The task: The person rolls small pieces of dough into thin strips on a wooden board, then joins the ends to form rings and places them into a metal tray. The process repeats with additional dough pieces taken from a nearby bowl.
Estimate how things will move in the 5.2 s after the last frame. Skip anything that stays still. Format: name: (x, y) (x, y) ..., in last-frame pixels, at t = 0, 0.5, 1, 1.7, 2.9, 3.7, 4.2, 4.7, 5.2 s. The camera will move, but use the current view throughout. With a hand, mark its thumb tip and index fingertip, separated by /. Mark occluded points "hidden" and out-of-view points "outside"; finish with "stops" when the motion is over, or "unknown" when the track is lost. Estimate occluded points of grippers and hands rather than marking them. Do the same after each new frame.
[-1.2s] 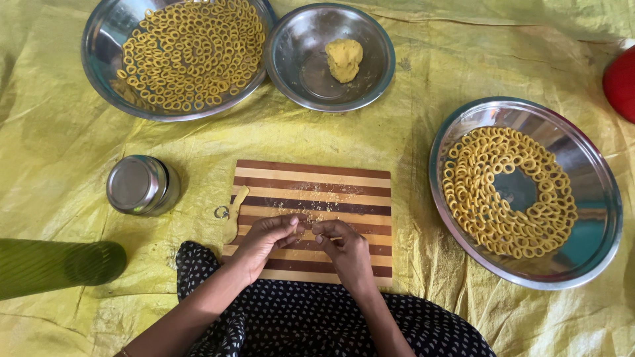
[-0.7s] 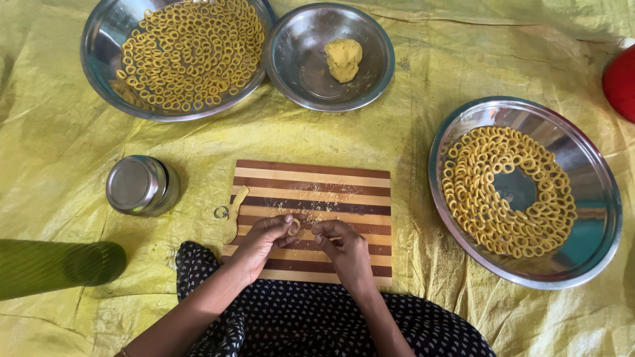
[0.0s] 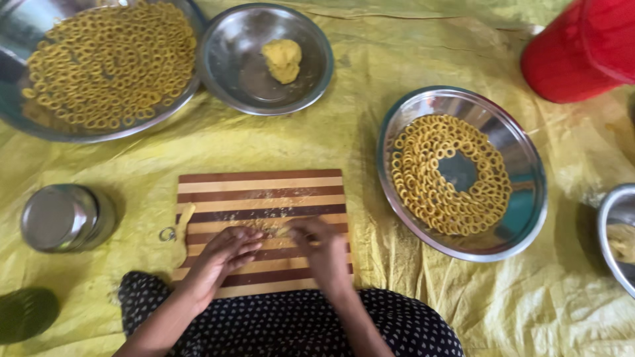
small dough ring: (283, 232) (460, 163) hidden hidden hidden hidden hidden hidden hidden
strip of yellow dough: (181, 236) (181, 236) (181, 236) (181, 236) (181, 236) (181, 236) (187, 250) (221, 264) (257, 263)
striped wooden board: (263, 232) (263, 232) (263, 232) (263, 232) (263, 232) (263, 232) (274, 250) (275, 242) (277, 241)
left hand: (242, 235)/(254, 234) (220, 243)/(231, 247) (215, 237)/(226, 240) (164, 256)/(174, 252) (37, 309)/(80, 266) (227, 269)/(203, 250) (206, 254)/(187, 242) (231, 261)/(232, 242) (239, 263)/(235, 241)
right hand: (295, 233)/(291, 227) (465, 165)/(470, 157) (473, 154)/(469, 149) (470, 241)/(475, 233) (516, 340)/(517, 327) (371, 232)/(379, 235) (357, 233)/(364, 229) (353, 235)/(358, 229) (328, 224)/(332, 218)

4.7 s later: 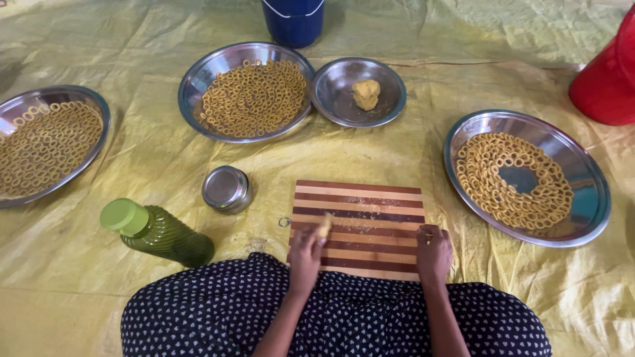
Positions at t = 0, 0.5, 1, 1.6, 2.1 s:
strip of yellow dough: (323, 228) (346, 233) (343, 226) (339, 218) hidden
striped wooden board: (357, 228) (358, 228) (359, 212) (354, 223) (349, 234)
left hand: (324, 238)/(326, 222) (329, 241)/(327, 225) (361, 203)/(341, 178) (343, 184)/(332, 172) (346, 214)/(332, 193)
right hand: (420, 233)/(424, 229) (399, 220)/(401, 218) (401, 202)/(408, 198) (399, 205)/(403, 201) (387, 220)/(396, 210)

